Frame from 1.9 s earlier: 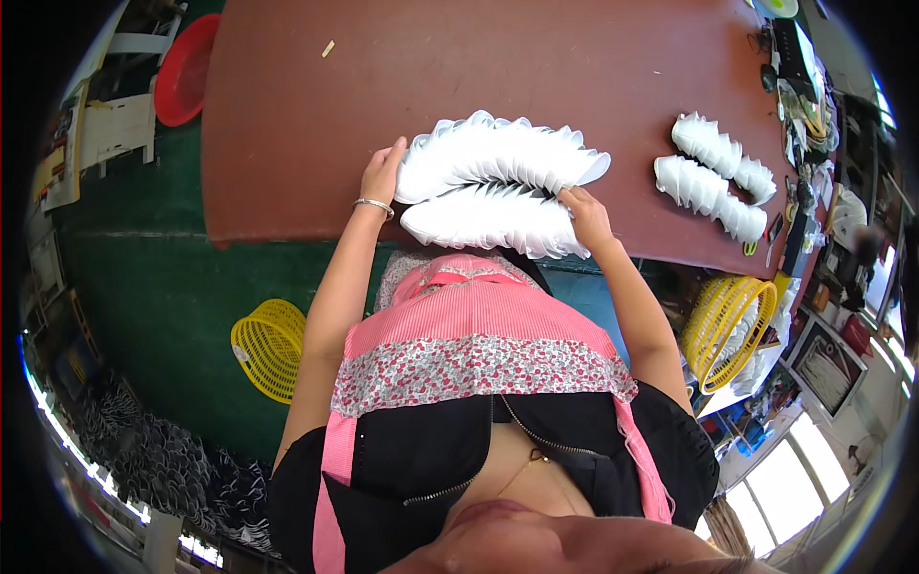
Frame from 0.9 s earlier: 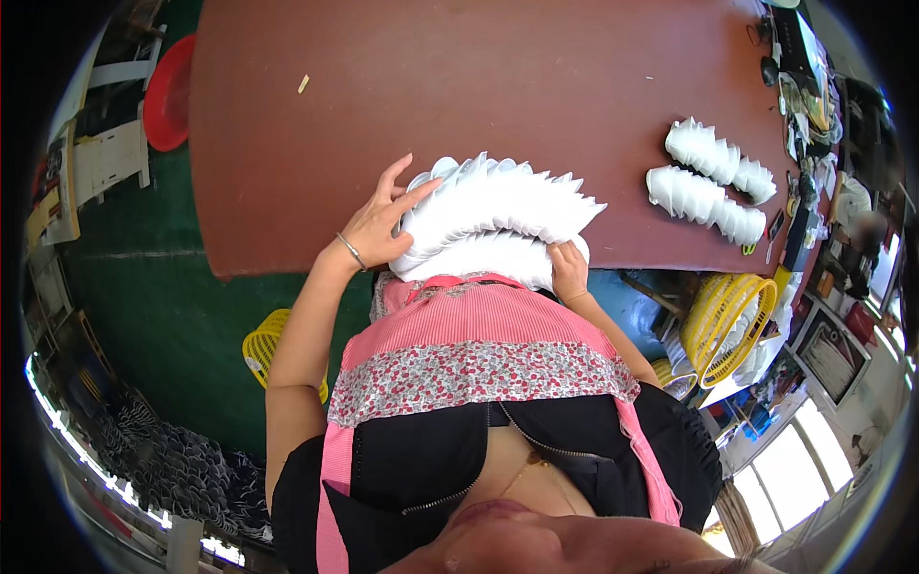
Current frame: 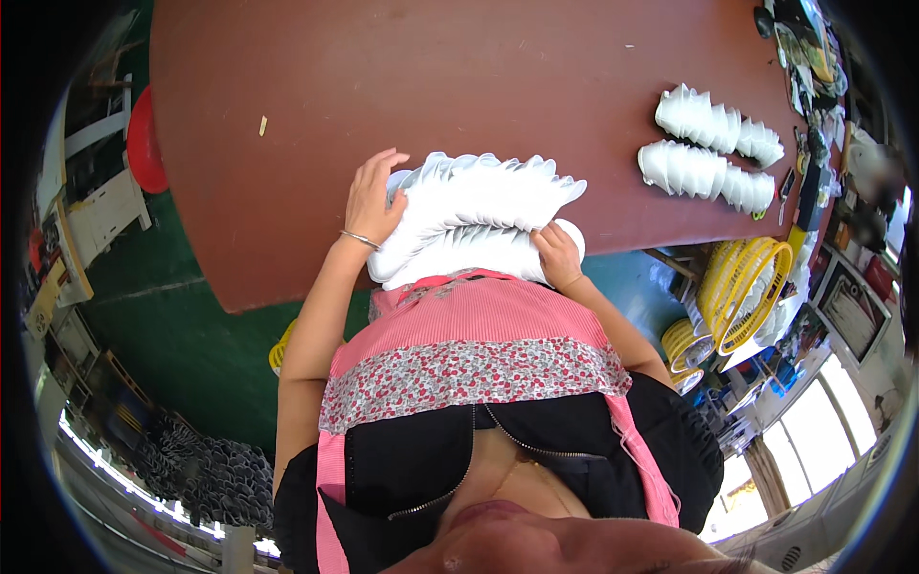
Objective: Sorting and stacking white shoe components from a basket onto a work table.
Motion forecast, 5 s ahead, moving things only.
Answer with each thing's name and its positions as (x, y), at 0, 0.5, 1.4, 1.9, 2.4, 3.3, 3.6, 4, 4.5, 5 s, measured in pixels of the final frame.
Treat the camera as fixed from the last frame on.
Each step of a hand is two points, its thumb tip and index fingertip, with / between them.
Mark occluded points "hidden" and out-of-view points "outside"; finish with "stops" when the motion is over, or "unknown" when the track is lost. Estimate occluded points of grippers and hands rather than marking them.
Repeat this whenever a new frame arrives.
left hand: (401, 191)/(398, 170) (394, 189)/(417, 176) (424, 180)/(455, 166) (464, 178)/(455, 157) (471, 174)/(501, 165) (451, 167)/(454, 136) (394, 266)/(373, 248) (405, 271)/(407, 262) (419, 269)/(418, 264) (433, 261)/(424, 252)
right hand: (541, 245)/(534, 234) (533, 243)/(528, 234) (527, 240)/(525, 233) (524, 239)/(522, 232) (521, 239)/(519, 230) (527, 229)/(521, 218) (530, 215)/(523, 207) (527, 199)/(519, 189) stops

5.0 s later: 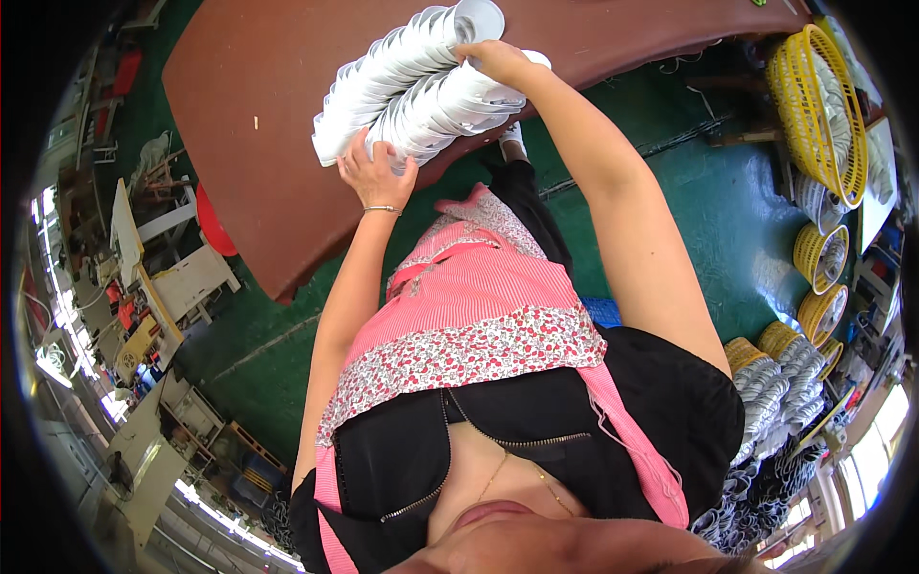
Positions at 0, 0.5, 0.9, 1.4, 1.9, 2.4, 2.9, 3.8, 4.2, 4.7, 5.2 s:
long double stack of white shoe components: (418, 88) (419, 88) (418, 89) (421, 88) (423, 87) (419, 87) (419, 87) (423, 108) (416, 110) (412, 106) (458, 180)
left hand: (408, 158)/(392, 149) (422, 146)/(408, 142) (418, 128)/(412, 117) (416, 130)/(435, 99) (459, 112)/(432, 101) (443, 123)/(440, 97) (444, 123)/(455, 107) (469, 124)/(453, 138) (462, 124)/(436, 111) (456, 129)/(422, 125) (575, 289)/(575, 287)
right hand: (473, 64)/(460, 59) (477, 67)/(463, 62) (475, 70)/(459, 65) (471, 78)/(459, 68) (469, 80)/(457, 70) (467, 75)/(455, 70) (470, 83)/(459, 78) (474, 109)/(462, 97) (470, 106)/(457, 97) (479, 93)/(465, 83) (447, 130)/(460, 103)

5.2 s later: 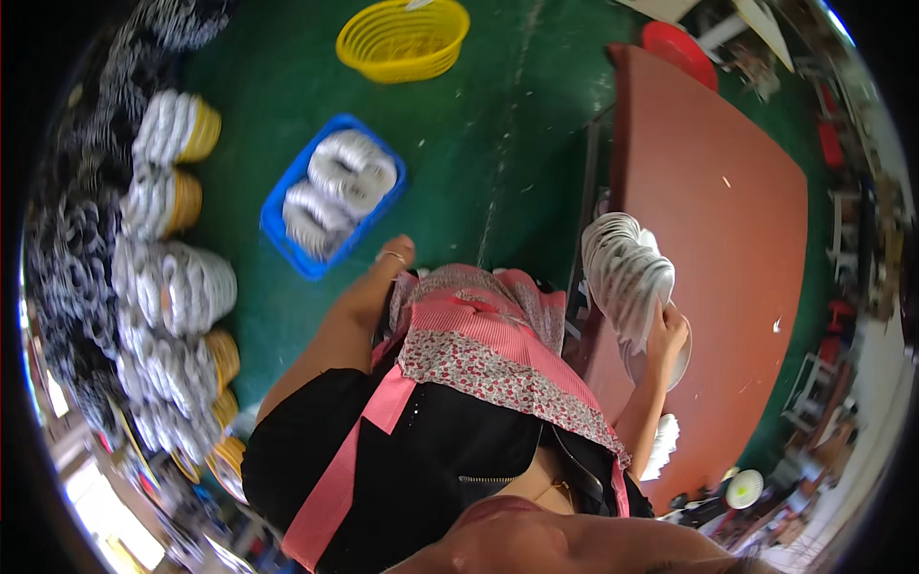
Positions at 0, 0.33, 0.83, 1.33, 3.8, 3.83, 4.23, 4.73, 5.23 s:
long double stack of white shoe components: (629, 283) (473, 268) (297, 234) (288, 224) hidden hidden hidden hidden hidden
black smartphone with strap: (556, 555) (556, 555) (556, 555) (556, 555) (556, 555) (556, 555) (556, 555) (554, 562) outside
left hand: (412, 252)/(410, 252) (338, 336)/(340, 338) (417, 419)/(416, 419) (373, 367)/(376, 367) (553, 431)/(563, 425) (543, 428)/(556, 422) (574, 456)/(581, 456) (551, 444)/(556, 440) (557, 470)/(560, 468)
right hand: (652, 302)/(654, 319) (504, 274)/(525, 280) (301, 235)/(319, 226) (370, 343)/(377, 337) (497, 462)/(495, 459) (501, 464)/(498, 461) (543, 530)/(540, 529) (552, 547)/(544, 562) outside

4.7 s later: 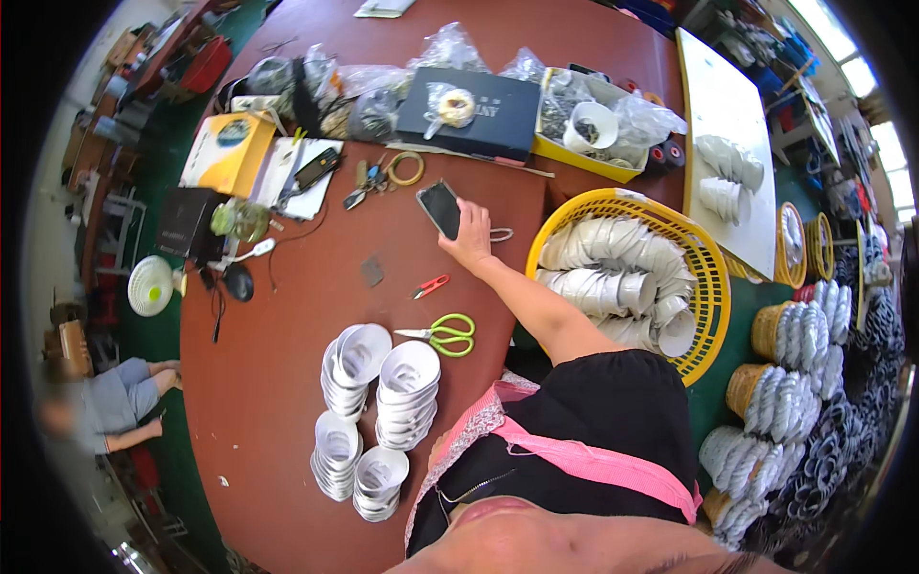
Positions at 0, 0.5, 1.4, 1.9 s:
black smartphone with strap: (441, 210) (523, 114) stops
single white shoe upper with strap: (590, 128) (590, 128) (500, 385) (537, 426)
left hand: (459, 439)/(450, 428) (450, 411)/(444, 398) (492, 419)/(496, 401) (527, 445)/(532, 429)
right hand: (444, 232)/(459, 199) (525, 133)/(553, 114) (573, 375)/(556, 375) (555, 427)/(548, 420)

